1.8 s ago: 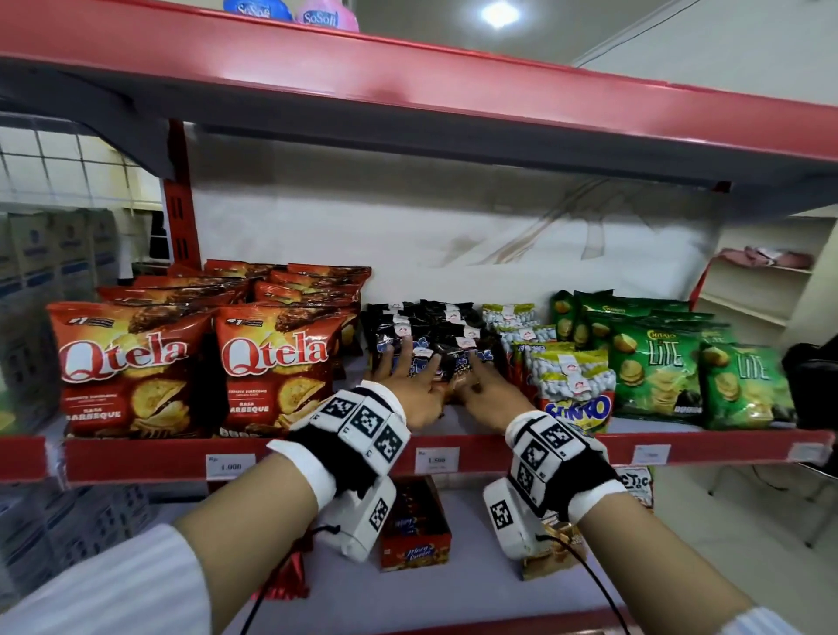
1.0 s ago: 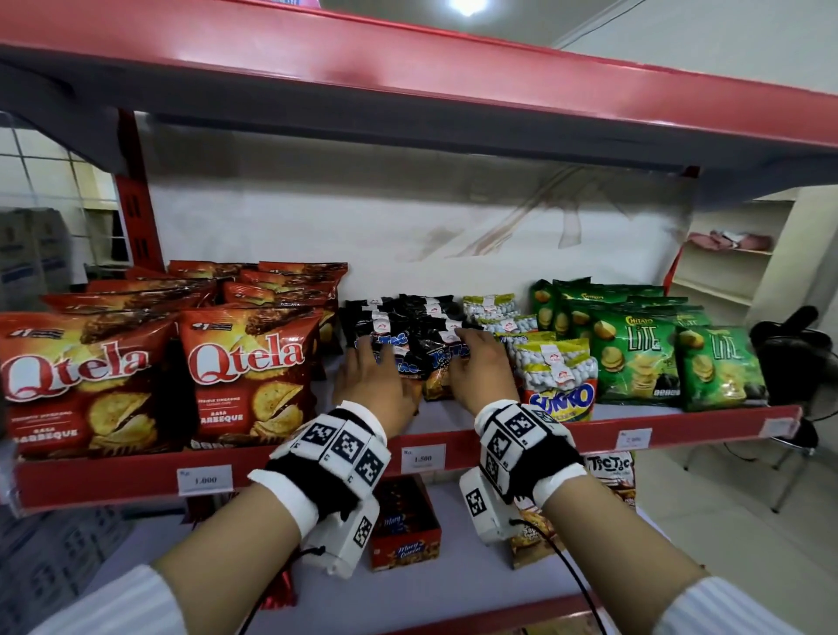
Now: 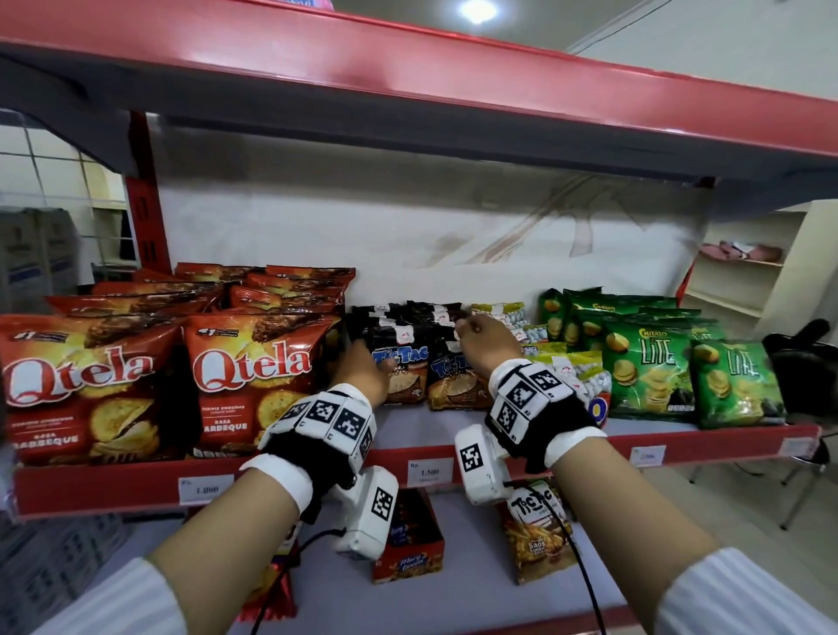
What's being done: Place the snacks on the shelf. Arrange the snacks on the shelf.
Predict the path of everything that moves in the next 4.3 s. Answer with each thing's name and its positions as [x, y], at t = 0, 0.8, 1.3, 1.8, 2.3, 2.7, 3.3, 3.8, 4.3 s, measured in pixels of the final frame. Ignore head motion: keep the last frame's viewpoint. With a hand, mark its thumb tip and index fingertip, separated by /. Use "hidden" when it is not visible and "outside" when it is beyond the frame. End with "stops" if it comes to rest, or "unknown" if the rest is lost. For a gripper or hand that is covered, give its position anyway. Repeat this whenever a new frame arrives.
left hand: [394, 354]/[372, 342] [402, 397]/[374, 344] [385, 410]/[390, 394] [444, 438]/[441, 439] outside outside outside outside outside
right hand: [459, 317]/[460, 323] [527, 394]/[555, 359] [539, 401]/[579, 359] [579, 431]/[577, 421] [539, 632]/[531, 622] outside outside outside outside

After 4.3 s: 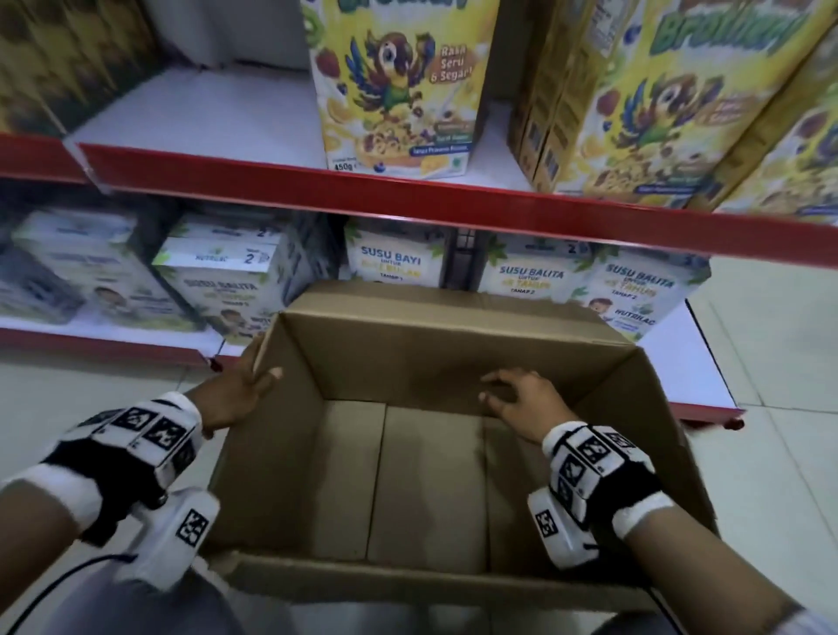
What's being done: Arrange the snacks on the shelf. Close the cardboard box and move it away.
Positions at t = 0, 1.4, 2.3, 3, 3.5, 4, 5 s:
brown cardboard box: [445, 452] [465, 541] hidden [453, 505] [433, 523] [412, 554] hidden
left hand: [280, 364]/[271, 330] outside/[279, 506] [237, 477]/[245, 456] [308, 301]/[290, 318] [187, 299]/[228, 342] [255, 453]/[250, 431] outside
right hand: [483, 393]/[481, 375] [704, 489]/[679, 495] outside/[830, 468] [624, 483]/[671, 426] [723, 399]/[655, 414] [609, 447]/[610, 432] [352, 401]/[356, 370]

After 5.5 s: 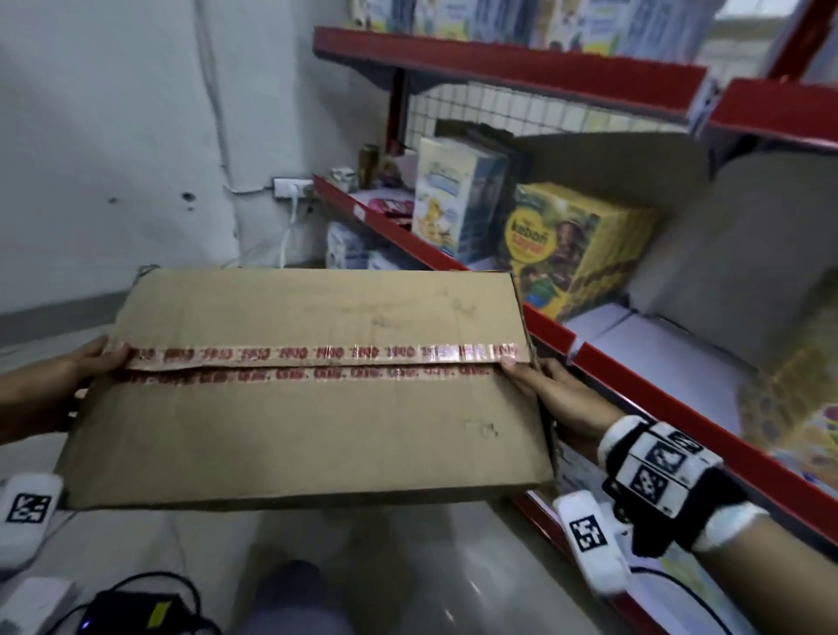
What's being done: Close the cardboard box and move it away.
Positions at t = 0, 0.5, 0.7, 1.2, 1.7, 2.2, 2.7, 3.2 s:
brown cardboard box: [314, 382] [269, 334] [266, 322] [273, 308] [274, 314] [245, 301] [222, 287] [216, 277]
right hand: [501, 362]/[511, 363] [363, 266]/[376, 278] [357, 275]/[368, 281] [351, 282]/[366, 287] [361, 282]/[376, 287] [325, 269]/[337, 274] [302, 256]/[310, 257] [290, 249]/[306, 249]

